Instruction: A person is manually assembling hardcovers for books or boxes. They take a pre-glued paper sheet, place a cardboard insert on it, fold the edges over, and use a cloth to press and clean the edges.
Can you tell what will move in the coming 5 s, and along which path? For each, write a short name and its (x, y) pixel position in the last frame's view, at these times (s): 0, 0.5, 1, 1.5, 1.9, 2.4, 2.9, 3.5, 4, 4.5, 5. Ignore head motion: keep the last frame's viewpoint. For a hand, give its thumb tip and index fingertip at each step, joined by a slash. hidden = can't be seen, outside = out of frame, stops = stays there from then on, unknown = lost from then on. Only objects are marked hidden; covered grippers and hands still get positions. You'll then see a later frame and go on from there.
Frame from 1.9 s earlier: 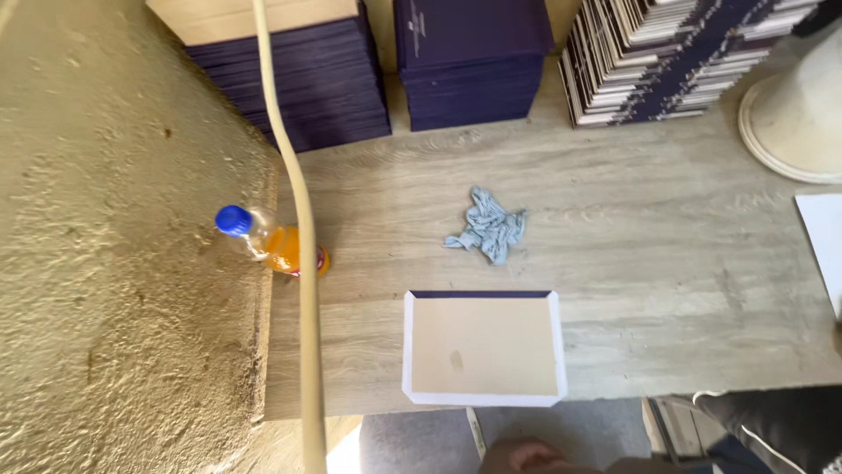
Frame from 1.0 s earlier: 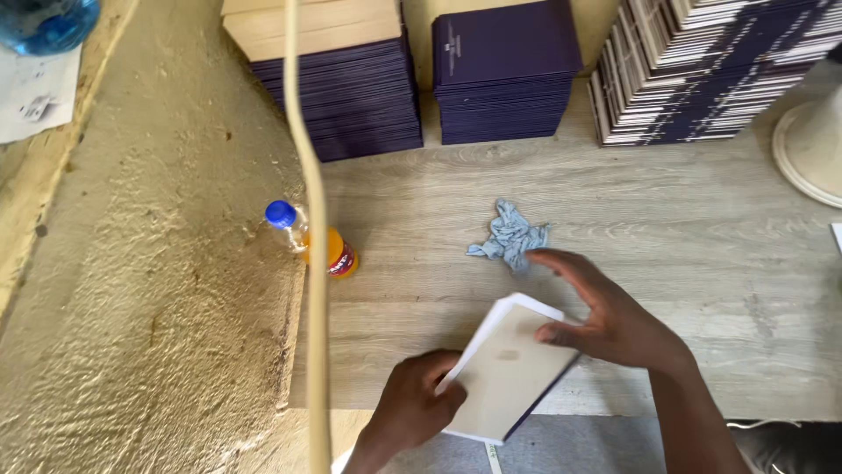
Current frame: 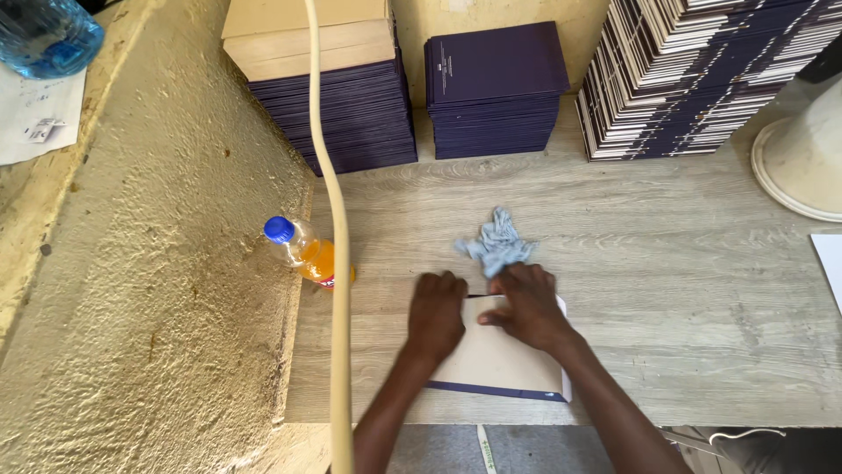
cardboard cover with navy paper edges: (497, 349) (488, 345) (491, 349) (496, 345) (495, 345) (493, 346) (489, 406) (503, 397) (487, 395) (497, 392) (520, 392)
crumpled light blue cloth: (497, 245) (497, 245) (497, 245) (563, 273) (512, 269) (465, 237) (483, 213) stops
left hand: (455, 313)/(465, 304) (475, 329)/(480, 301) (477, 340)/(487, 305) (471, 330)/(486, 306) (474, 331)/(478, 302) (503, 387)/(484, 404) (482, 441)/(432, 423) (443, 352)/(458, 366) (430, 348)/(432, 338) (442, 356)/(447, 341) (459, 349)/(469, 337)
right hand: (484, 330)/(495, 303) (491, 344)/(486, 326) (505, 323)/(491, 317) (573, 317)/(561, 315) (513, 310)/(506, 306) (442, 298)/(447, 257) (518, 338)/(509, 332) (549, 334)/(544, 326) (537, 335)/(529, 333) (548, 335)/(544, 339) (575, 334)/(575, 344)

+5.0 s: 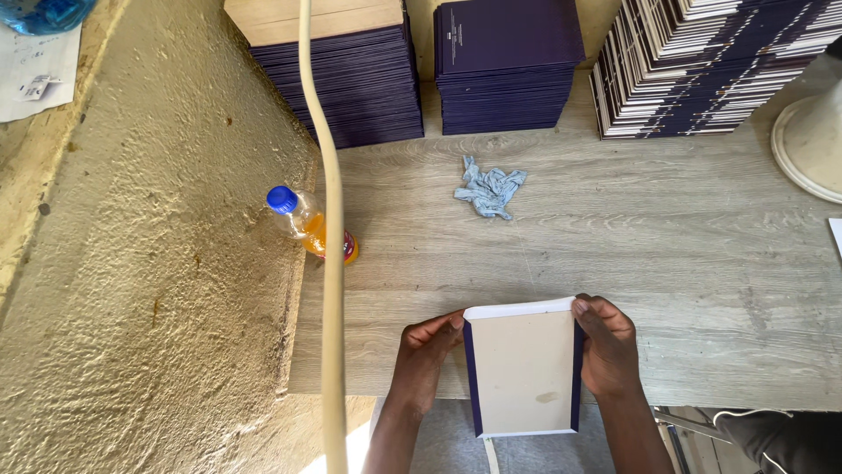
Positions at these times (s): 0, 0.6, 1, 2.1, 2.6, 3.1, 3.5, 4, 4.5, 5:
cardboard cover with navy paper edges: (524, 369) (507, 365) (500, 349) (505, 358) (506, 358) (516, 371) (509, 389) (516, 377) (508, 373) (510, 368)
crumpled light blue cloth: (489, 188) (489, 188) (489, 188) (482, 253) (454, 247) (475, 219) stops
left hand: (463, 327)/(472, 315) (464, 319)/(476, 315) (458, 283)/(463, 284) (482, 318)/(482, 299) (502, 336)/(502, 339) unknown
right hand: (579, 313)/(579, 323) (561, 324)/(552, 327) (506, 302)/(517, 284) (507, 292)/(500, 299) (464, 284)/(456, 286) (497, 341)/(524, 327) (548, 324)/(523, 330) (560, 333)/(561, 322) (559, 330)/(552, 335) (568, 322)/(560, 323)

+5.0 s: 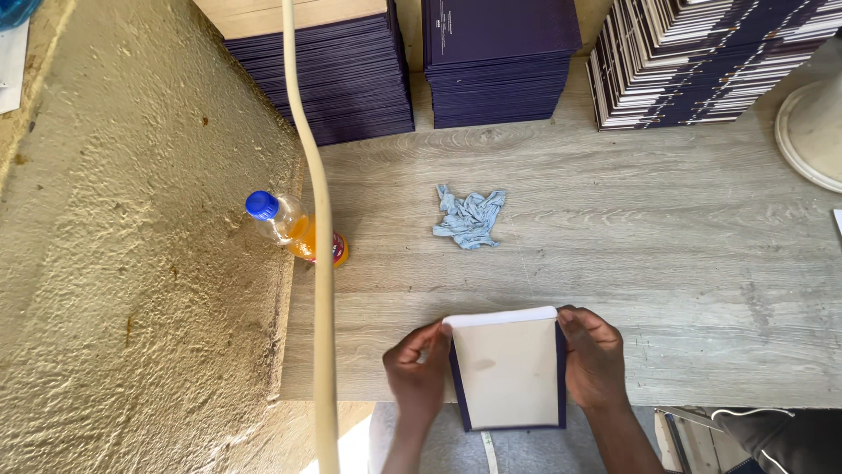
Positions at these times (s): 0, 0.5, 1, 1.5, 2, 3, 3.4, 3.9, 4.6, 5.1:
cardboard cover with navy paper edges: (507, 370) (518, 370) (504, 345) (491, 345) (488, 350) (487, 354) (518, 392) (496, 169) stops
cardboard cover with navy paper edges: hidden hidden (738, 296) (738, 296) (738, 296) (738, 296) (738, 296) (738, 296) (756, 301) (806, 323)
crumpled light blue cloth: (468, 217) (468, 217) (468, 217) (468, 217) (506, 250) (545, 222) (545, 222) (543, 243) (487, 134) (487, 134)
left hand: (450, 339)/(448, 327) (455, 339)/(463, 331) (449, 293)/(461, 288) (477, 305)/(471, 276) (476, 309)/(480, 290) (459, 328)/(448, 302) (437, 360)/(446, 347) (415, 341)/(426, 341) (705, 427)/(718, 364) (659, 390)/(658, 380)
right hand: (566, 322)/(559, 323) (579, 319)/(573, 323) (547, 290)/(528, 283) (488, 318)/(506, 299) (513, 294)/(506, 291) (573, 339)/(563, 324) (563, 406)/(561, 427) (519, 301)/(526, 267) (791, 363)/(812, 375) outside

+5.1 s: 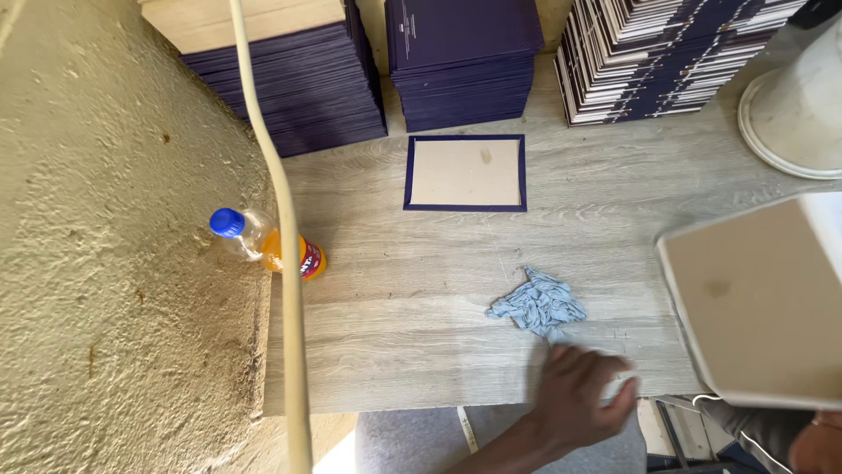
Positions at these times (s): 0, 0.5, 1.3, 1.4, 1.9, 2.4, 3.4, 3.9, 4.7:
cardboard cover with navy paper edges: (464, 172) (464, 172) (464, 172) (464, 172) (464, 172) (464, 172) (535, 213) (504, 185) (504, 185)
cardboard cover with navy paper edges: (770, 305) (563, 403) (489, 337) (489, 339) (487, 342) (487, 342) (489, 344) stops
crumpled light blue cloth: (539, 304) (539, 304) (539, 304) (539, 304) (539, 304) (539, 304) (558, 185) (490, 261) (499, 259)
left hand: (632, 383)/(630, 374) (473, 402)/(494, 348) (448, 306)/(445, 294) (459, 318)/(460, 297) (468, 323)/(467, 295) (466, 330)/(468, 289) (465, 324)/(468, 295) (464, 327)/(468, 299) (471, 328)/(470, 304)
right hand: (818, 363)/(837, 382) (649, 397)/(659, 382) (468, 329)/(484, 294) (460, 322)/(470, 295) (480, 332)/(472, 310) (486, 320)/(507, 312) (546, 228)/(544, 205) (496, 299)/(489, 299) (520, 300)/(511, 308)

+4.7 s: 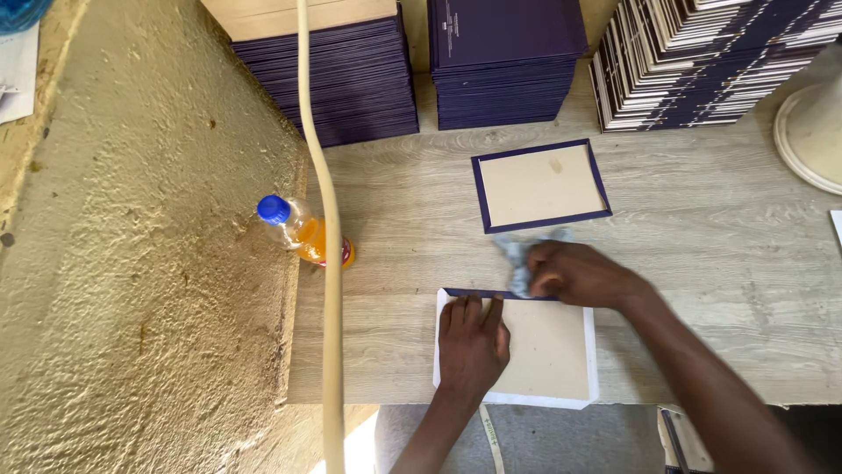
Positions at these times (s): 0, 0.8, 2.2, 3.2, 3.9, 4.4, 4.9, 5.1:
cardboard cover with navy paper edges: (516, 348) (513, 349) (516, 323) (518, 327) (520, 339) stops
crumpled light blue cloth: (526, 259) (584, 264) (634, 222) (634, 222) (559, 296) (550, 270) (574, 272) (510, 284)
right hand: (546, 301)/(538, 309) (580, 321)/(569, 309) (489, 304)/(505, 283) (508, 320)/(539, 289) (564, 336)/(552, 330) (552, 310)/(542, 298) (572, 298)/(565, 294) (515, 313)/(505, 315)

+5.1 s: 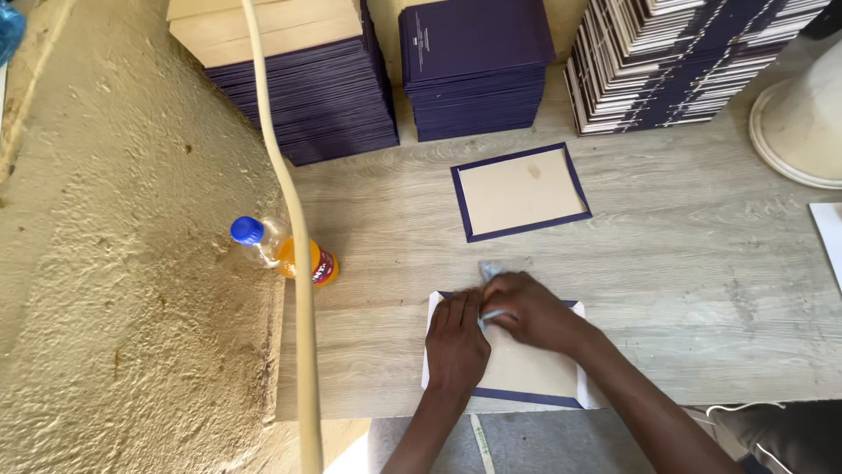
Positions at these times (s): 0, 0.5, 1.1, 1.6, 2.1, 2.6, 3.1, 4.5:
cardboard cover with navy paper edges: (505, 349) (508, 347) (501, 348) (501, 374) (504, 378) (494, 378) (506, 378) (495, 357)
crumpled light blue cloth: (492, 290) (481, 277) (551, 200) stops
left hand: (468, 322)/(478, 295) (487, 338)/(489, 314) (523, 437)/(518, 448) (455, 373)/(457, 353) (445, 347)/(444, 335) (439, 331)/(439, 320) (446, 331)/(443, 315) (482, 313)/(468, 283)
right hand: (498, 318)/(489, 320) (479, 298)/(480, 296) (509, 312)/(509, 282) (538, 322)/(530, 301) (545, 322)/(546, 314) (551, 326)/(541, 326) (559, 319)/(559, 322) (497, 324)/(507, 306)

